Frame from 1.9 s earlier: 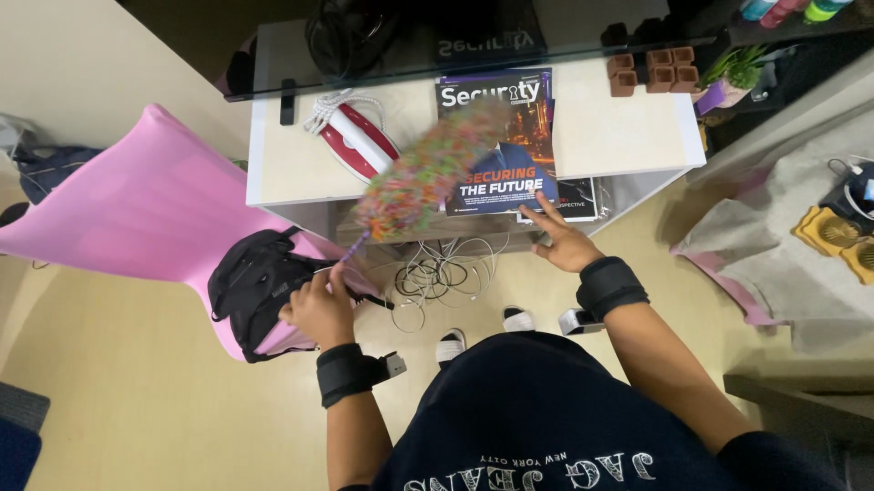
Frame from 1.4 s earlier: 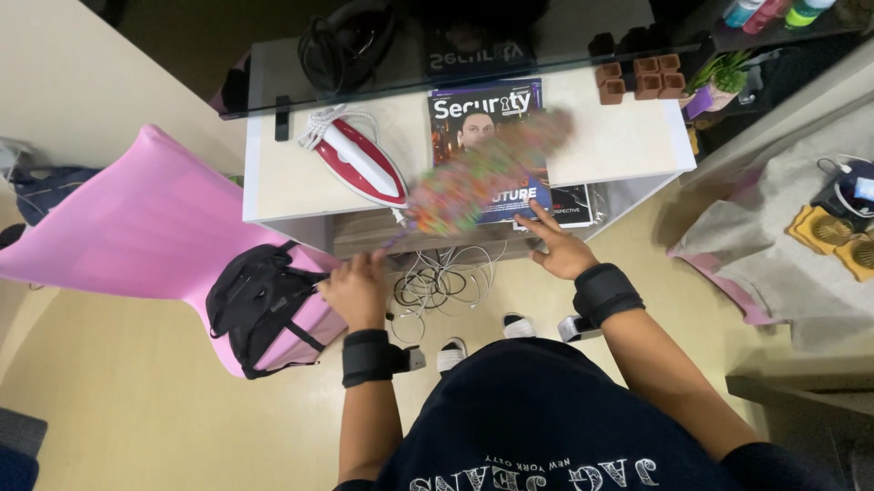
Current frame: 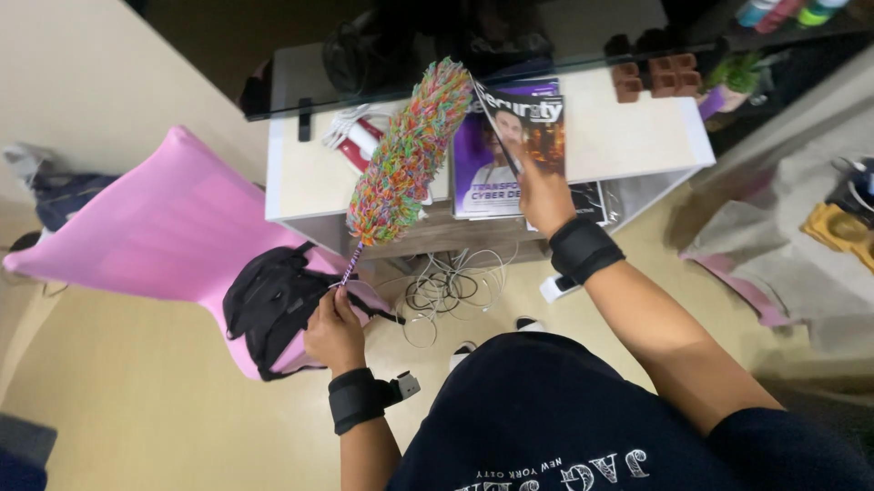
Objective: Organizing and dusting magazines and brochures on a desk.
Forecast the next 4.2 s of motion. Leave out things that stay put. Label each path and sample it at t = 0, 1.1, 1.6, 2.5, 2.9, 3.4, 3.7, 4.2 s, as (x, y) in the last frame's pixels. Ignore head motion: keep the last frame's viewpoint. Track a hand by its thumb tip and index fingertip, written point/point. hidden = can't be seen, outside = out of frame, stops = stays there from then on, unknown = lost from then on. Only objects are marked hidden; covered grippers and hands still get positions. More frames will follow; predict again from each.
multicolored fluffy duster: (406, 155) (467, 151) (480, 156) (520, 268) (510, 278) (481, 244) hidden hidden
Security magazine with man on cover: (503, 130) (532, 156) (535, 159) (661, 201) (610, 294) (579, 223) (586, 206) (577, 227)
left hand: (339, 289)/(335, 293) (391, 261)/(386, 261) (398, 261)/(393, 259) (399, 296)/(386, 299) (418, 290)/(410, 293) (435, 269)/(429, 274) (454, 251)/(449, 254) (444, 250)/(438, 245)
right hand: (520, 180)/(509, 141) (572, 214)/(581, 210) (573, 212)/(581, 214) (710, 252)/(735, 254) (648, 323)/(659, 319) (569, 271)/(557, 255) (556, 226)/(544, 219) (531, 234)/(536, 221)

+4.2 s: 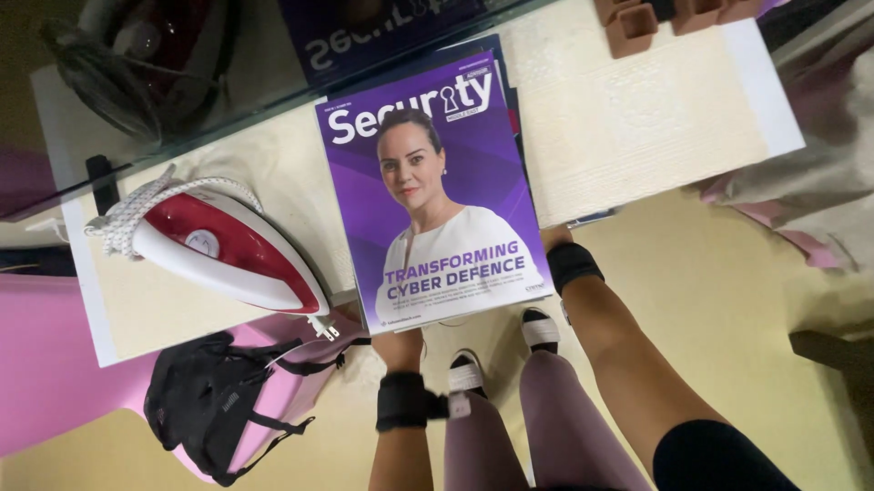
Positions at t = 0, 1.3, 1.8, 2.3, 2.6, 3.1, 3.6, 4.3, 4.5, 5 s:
multicolored fluffy duster: hidden (372, 288) (445, 277) (462, 273) (407, 318) (296, 392) (229, 327) (457, 349) (371, 267) (367, 266)
Security magazine with man on cover: (590, 218) outside stops
purple Security magazine with woman on cover: (432, 192) (432, 192) (432, 192) (432, 192) (452, 203) (449, 203) (423, 122) (469, 166) (478, 178) (478, 175)
left hand: (407, 300)/(398, 291) (264, 466)/(252, 447) (306, 429)/(296, 412) (316, 442)/(305, 420) outside/(285, 479) outside outside (298, 484)/(286, 475) (281, 447)/(276, 442) (301, 437)/(282, 423)
right hand: (526, 221)/(531, 199) (484, 291)/(472, 238) (498, 290)/(467, 254) (506, 282)/(484, 260) (516, 321)/(523, 241) (460, 326)/(438, 261) (479, 237)/(498, 227) (582, 259)/(585, 231) (581, 244)/(580, 232) (586, 218)/(580, 221)

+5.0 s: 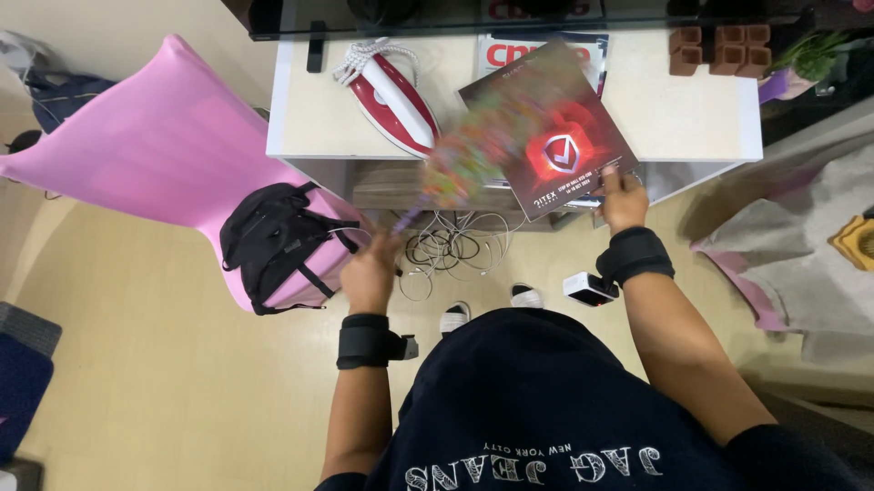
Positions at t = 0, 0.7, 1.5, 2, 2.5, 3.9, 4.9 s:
multicolored fluffy duster: (485, 139) (395, 83) (463, 160) (476, 260) (553, 229) hidden (527, 224)
purple Security magazine with woman on cover: (550, 130) (576, 93) (565, 131) (641, 183) (669, 255) hidden (634, 153)
left hand: (399, 242)/(387, 231) (357, 234)/(353, 232) (361, 268)/(356, 263) (385, 289)/(371, 288) (470, 251)/(460, 250) (472, 226)/(463, 219) (421, 251)/(409, 252)
right hand: (611, 169)/(604, 178) (607, 158)/(604, 145) (599, 178)/(607, 176) (663, 242)/(684, 234) (670, 318)/(686, 315) (593, 225)/(586, 230) (605, 246)/(611, 239)

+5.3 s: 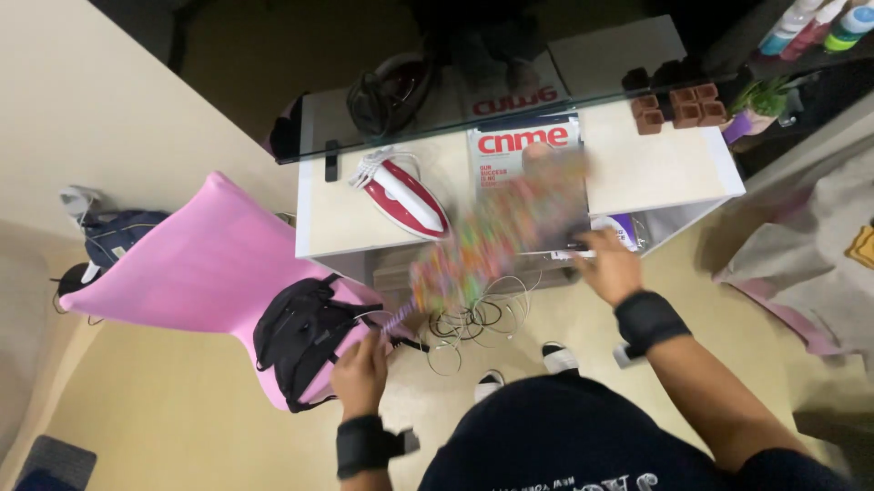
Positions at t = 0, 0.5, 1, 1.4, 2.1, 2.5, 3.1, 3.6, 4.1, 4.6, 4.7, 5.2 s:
multicolored fluffy duster: (489, 239) (475, 205) (428, 236) (337, 214) (360, 192) (432, 178) (462, 192) (449, 191) (484, 205) (455, 330) (431, 340) (427, 323)
cnme magazine: (527, 177) (527, 177) (527, 177) (511, 186) (496, 167) (524, 195) (532, 201) (523, 199) (524, 195) (519, 195) (521, 196) (538, 164)
left hand: (380, 341)/(376, 331) (392, 312)/(390, 301) (365, 359)/(358, 345) (320, 380)/(313, 378) (337, 356)/(332, 356) (376, 322)/(369, 317) (402, 312)/(398, 308) (398, 314)/(393, 308) (400, 326)/(395, 329) (374, 395)/(366, 396) (360, 403)/(352, 409) (355, 391)/(346, 393)
right hand: (572, 257)/(578, 236) (555, 256)/(527, 238) (537, 262)/(557, 221) (470, 266)/(453, 225) (523, 188)/(510, 178) (593, 208)/(613, 186) (575, 237)/(598, 218) (579, 242)/(598, 215) (598, 243)/(599, 228) (585, 218)/(594, 215) (579, 226)/(594, 224) (584, 183)/(595, 177)

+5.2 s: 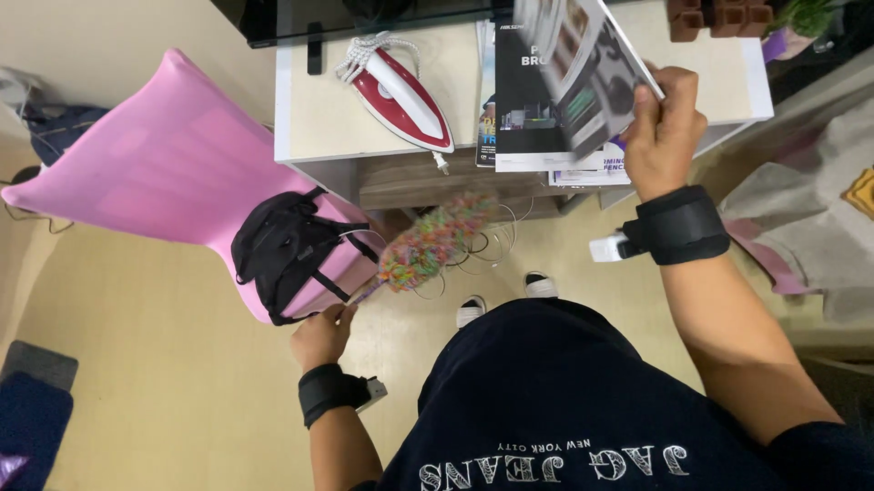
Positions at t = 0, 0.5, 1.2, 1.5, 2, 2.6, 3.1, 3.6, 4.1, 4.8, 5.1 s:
multicolored fluffy duster: (430, 245) (407, 250) (480, 108) (516, 156) (444, 275) (539, 218) (548, 207) hidden hidden (469, 216) (480, 253)
cnme magazine: (584, 65) (546, 108) (569, 118) (543, 108) (559, 101) (643, 213) (660, 180) (655, 126) (627, 158) (635, 143) (635, 143)
left hand: (353, 308)/(342, 311) (318, 345)/(308, 349) (388, 232)/(388, 220) (398, 258)/(398, 241) (343, 344)/(334, 340) (446, 243)/(444, 237) (476, 234)/(473, 230) (504, 205)/(496, 205) (460, 217)/(456, 212) (412, 260)/(407, 260) (356, 308)/(351, 305)
right hand: (643, 87)/(658, 80) (568, 203)/(574, 167) (563, 200)/(573, 161) (558, 201)/(568, 162) (582, 168)/(579, 148) (660, 304)/(658, 271) (635, 268)/(625, 238) (614, 177)/(605, 162) (581, 197)/(581, 198) (595, 202)/(591, 168) (622, 190)/(630, 166)

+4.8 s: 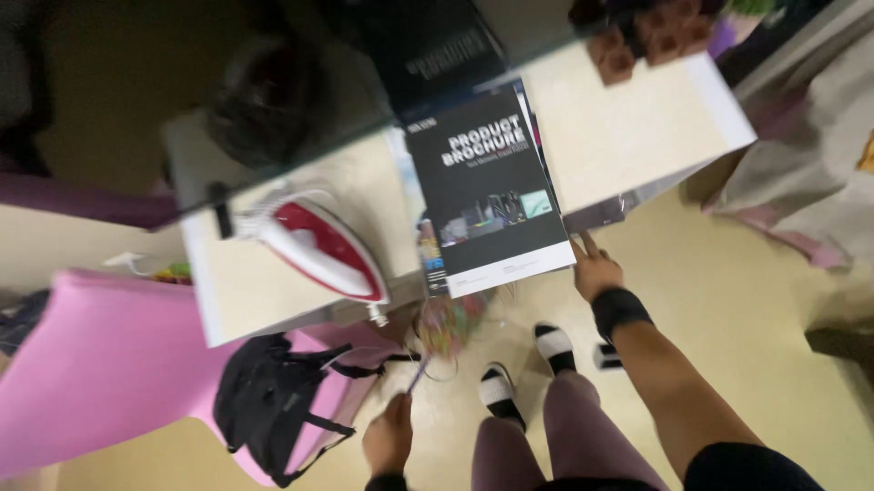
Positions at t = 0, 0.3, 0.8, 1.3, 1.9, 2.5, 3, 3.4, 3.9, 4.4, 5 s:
multicolored fluffy duster: (453, 323) (474, 378) (457, 284) (449, 224) (371, 232) (419, 221) (408, 233) (378, 230) (445, 257) (435, 281) (549, 365)
black Hiksemi product brochure: (489, 188) (489, 188) (489, 188) (489, 188) (517, 176) (535, 201) (528, 193) (550, 146) (513, 198) (565, 185) (714, 268)
left hand: (407, 398)/(402, 394) (358, 489)/(353, 482) (349, 435)/(350, 409) (381, 398)/(372, 369) (354, 427)/(339, 405) (373, 406)/(367, 406) (379, 407)/(370, 397) (360, 423)/(346, 407) (378, 428)/(367, 409) (360, 460)/(347, 445) (415, 421)/(405, 410)
right hand: (584, 268)/(568, 233) (607, 284)/(608, 257) (536, 282)/(510, 258) (562, 270)/(527, 255) (565, 263)/(556, 250) (596, 236)/(616, 222) (595, 242)/(611, 238) (625, 230)/(640, 231) (579, 280)/(570, 274) (637, 255)/(639, 253) (793, 355)/(801, 355)

